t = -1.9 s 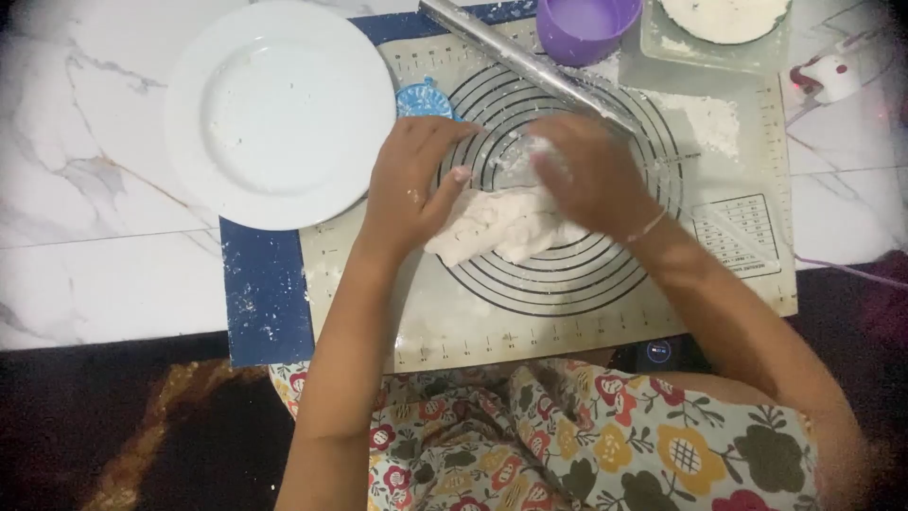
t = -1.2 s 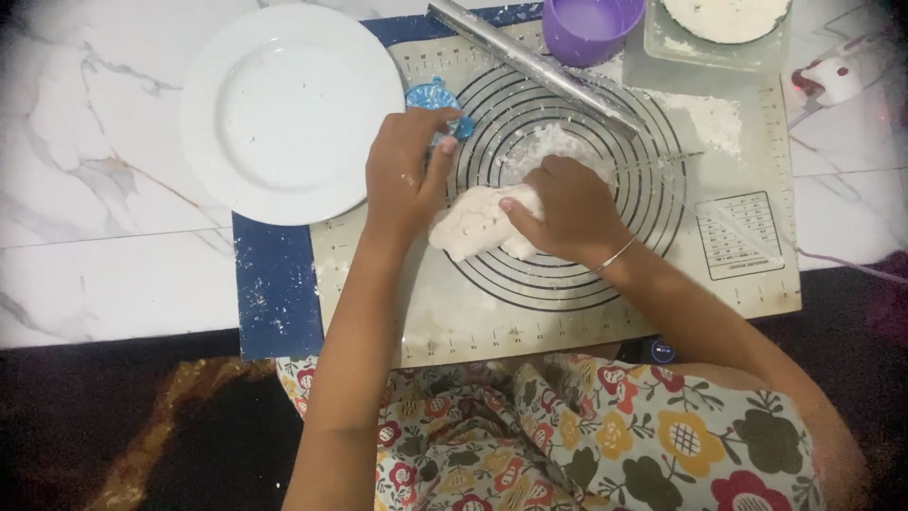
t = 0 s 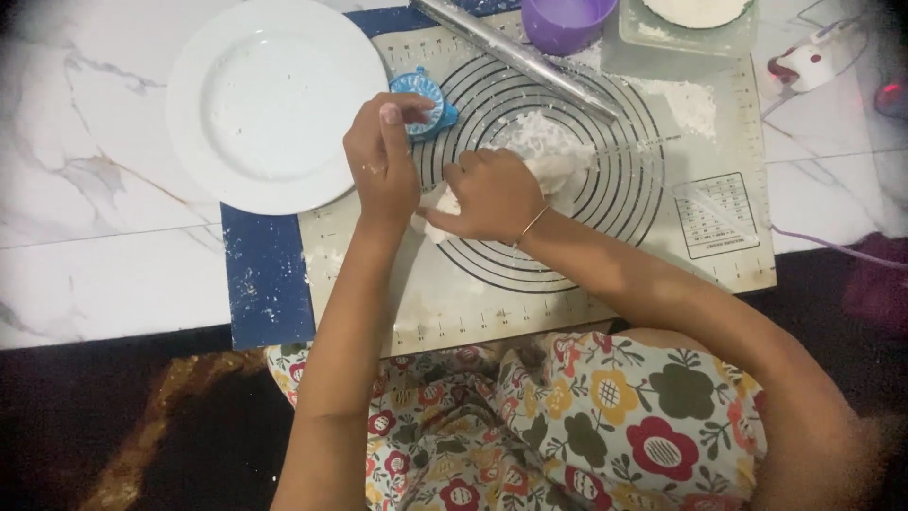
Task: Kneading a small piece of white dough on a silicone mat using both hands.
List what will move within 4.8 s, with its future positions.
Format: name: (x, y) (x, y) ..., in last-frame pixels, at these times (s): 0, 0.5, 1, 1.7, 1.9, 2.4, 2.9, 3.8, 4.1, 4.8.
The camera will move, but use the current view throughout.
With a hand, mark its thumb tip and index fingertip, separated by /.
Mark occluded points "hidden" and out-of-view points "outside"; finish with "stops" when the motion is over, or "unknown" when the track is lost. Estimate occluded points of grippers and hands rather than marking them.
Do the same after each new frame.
left hand: (387, 106)/(426, 107) (408, 146)/(449, 131) (504, 209)/(469, 157) (492, 179)/(471, 181) (492, 173)/(473, 185) (487, 173)/(473, 189) (481, 166)/(473, 184) (499, 186)/(464, 146) (521, 222)/(481, 158) (520, 226)/(478, 182)
right hand: (425, 211)/(458, 178) (434, 196)/(464, 174) (506, 178)/(499, 147) (491, 197)/(512, 175) (498, 192)/(516, 179) (502, 187)/(522, 184) (505, 183)/(524, 183) (520, 163)/(512, 159) (478, 230)/(485, 158) (528, 161)/(509, 131)

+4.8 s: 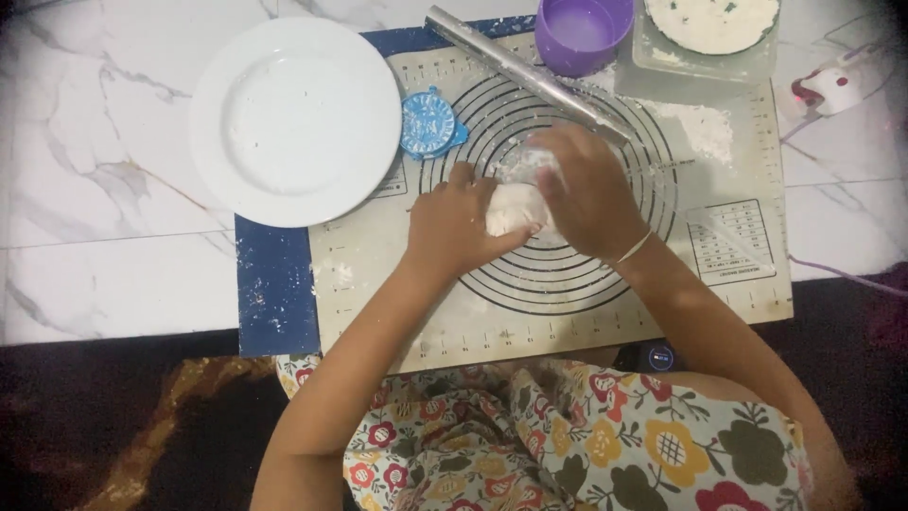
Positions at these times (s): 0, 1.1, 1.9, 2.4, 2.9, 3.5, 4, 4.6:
white dough: (504, 210) (509, 213) (505, 198) (501, 194) (503, 189) stops
left hand: (533, 234)/(490, 187) (502, 179)/(496, 168) (515, 225)/(500, 155) (514, 207)/(506, 150) (517, 199)/(510, 149) (514, 202)/(510, 145) (517, 199)/(509, 141) (524, 203)/(511, 146)
right hand: (546, 170)/(527, 138) (506, 164)/(522, 175) (497, 173)/(512, 162) (463, 183)/(493, 134) (475, 164)/(498, 140) (479, 147)/(498, 139) (474, 144)/(499, 135) (476, 155)/(500, 134)

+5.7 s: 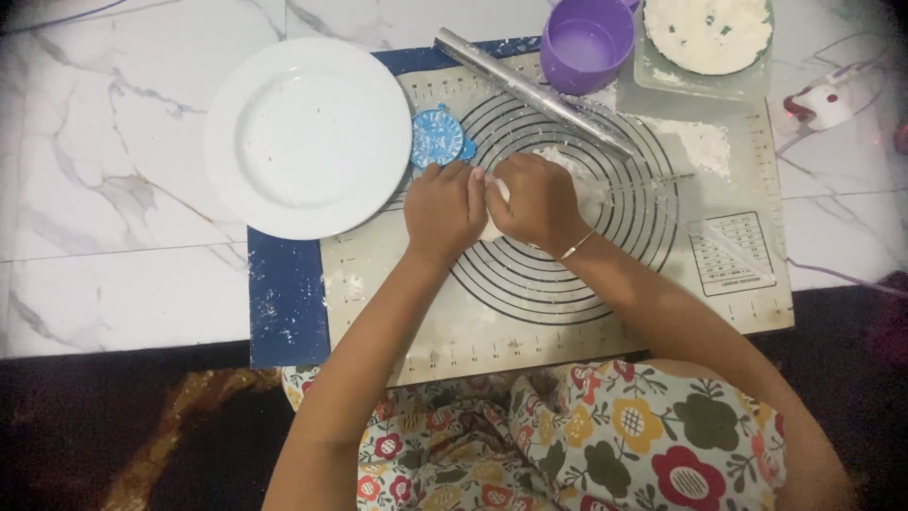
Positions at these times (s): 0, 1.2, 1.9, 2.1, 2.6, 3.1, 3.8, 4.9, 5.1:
white dough: (494, 209) (492, 196) (489, 193) (489, 193) (490, 194) (510, 194) stops
left hand: (478, 168)/(476, 183) (469, 144)/(469, 179) (466, 139)/(464, 176) (466, 140)/(464, 177) (471, 143)/(467, 180) (517, 166)/(503, 160) (501, 145)/(496, 168) (508, 150)/(499, 169) (513, 159)/(499, 174)
right hand: (491, 180)/(500, 181) (494, 154)/(506, 171) (492, 147)/(504, 162) (492, 148)/(506, 163) (487, 142)/(500, 150) (522, 162)/(530, 170) (518, 154)/(533, 167) (519, 157)/(537, 172) (523, 157)/(539, 177)

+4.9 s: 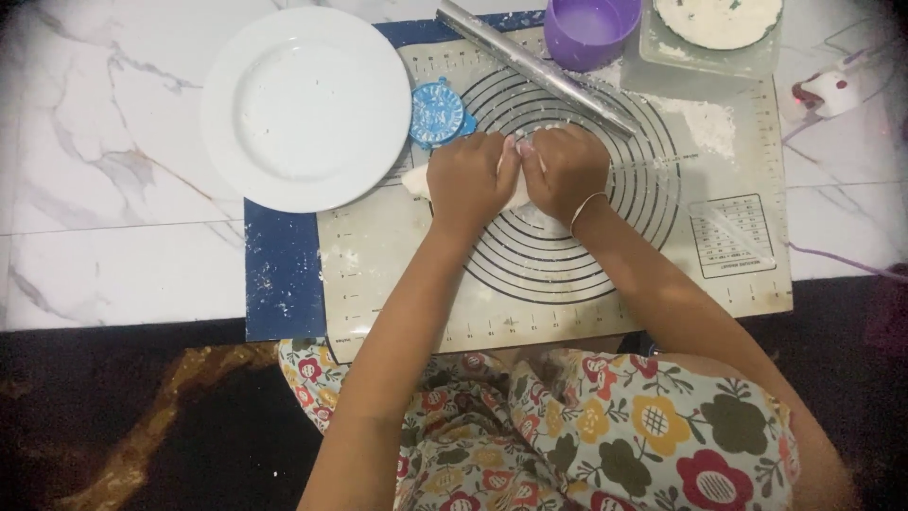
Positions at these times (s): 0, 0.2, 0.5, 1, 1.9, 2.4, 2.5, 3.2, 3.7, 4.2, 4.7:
right hand: (521, 142)/(540, 159) (526, 143)/(542, 163) (524, 143)/(543, 159) (524, 146)/(541, 159) (524, 146)/(541, 157) (527, 148)/(543, 159) (526, 148)/(543, 160) (528, 148)/(540, 146) (540, 142)/(550, 139) (532, 141)/(554, 160) (530, 144)/(554, 161)

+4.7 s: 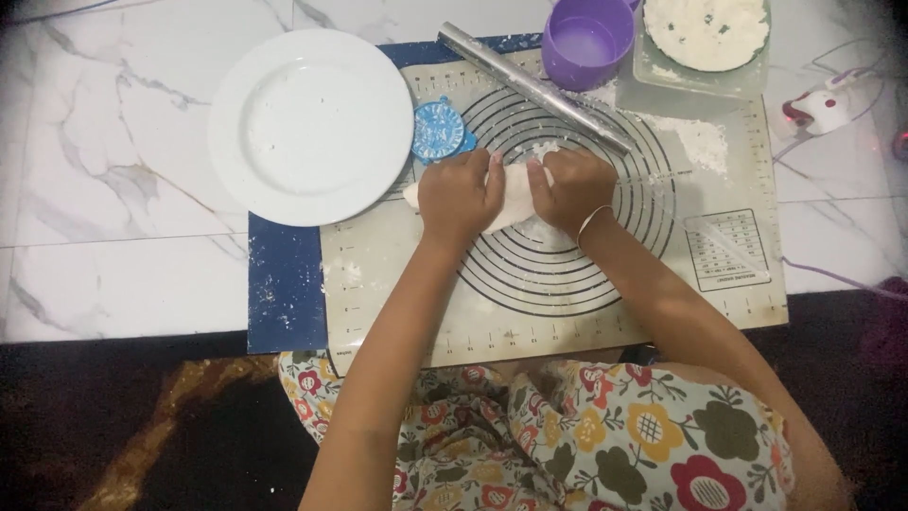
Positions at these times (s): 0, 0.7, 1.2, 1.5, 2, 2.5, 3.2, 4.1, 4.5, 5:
white dough: (509, 194) (502, 233) (514, 258) (522, 263) (498, 157) (415, 100) (397, 92) (346, 91) (345, 88) (373, 84)
clear plastic knife: (728, 247) (728, 247) (728, 247) (728, 247) hidden hidden hidden hidden hidden (512, 139)
left hand: (495, 153)/(483, 173) (512, 248)/(489, 228) (507, 293)/(492, 224) (505, 297)/(497, 238) (466, 233)/(452, 180) (417, 149)/(398, 119) (399, 142)/(384, 115) (362, 142)/(327, 130) (356, 133)/(337, 112) (388, 144)/(359, 102)
right hand: (528, 160)/(552, 177) (560, 197)/(562, 216) (570, 156)/(546, 168) (574, 148)/(556, 143) (701, 236)/(712, 218) (595, 271)/(591, 262) (667, 240)/(659, 234) (563, 216)/(565, 209) (593, 229)/(582, 200) (524, 172)/(520, 137)

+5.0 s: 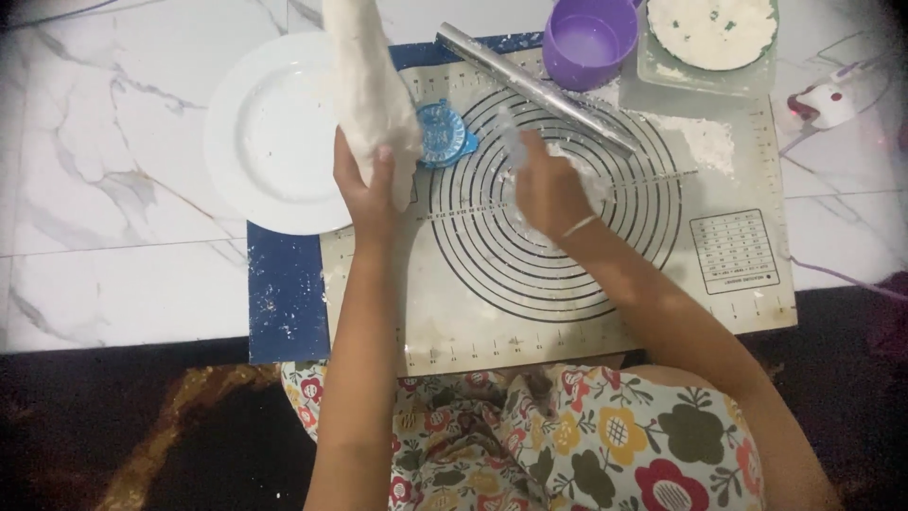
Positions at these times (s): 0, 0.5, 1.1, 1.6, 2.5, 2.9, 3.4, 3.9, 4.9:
white dough: (372, 88) (475, 110) (516, 136) (533, 180) (540, 236) (527, 230) (528, 220) (524, 223) (514, 225)
clear plastic knife: (511, 139) (632, 184) (737, 171) (720, 182) (667, 201) stops
left hand: (387, 147)/(358, 106) (485, 186)/(452, 123) (509, 209)/(484, 143) (520, 216)/(511, 156) (532, 276)/(530, 200) (520, 260)/(521, 198) (533, 251)/(518, 193) (544, 271)/(521, 175) (518, 268)/(500, 178)
right hand: (525, 171)/(520, 136) (643, 233)/(644, 196) (752, 209)/(745, 170) (749, 226)/(733, 195) (568, 241)/(574, 187) (499, 264)/(530, 202) (512, 234)/(534, 201) (518, 231)/(533, 200) (523, 225)/(528, 196)

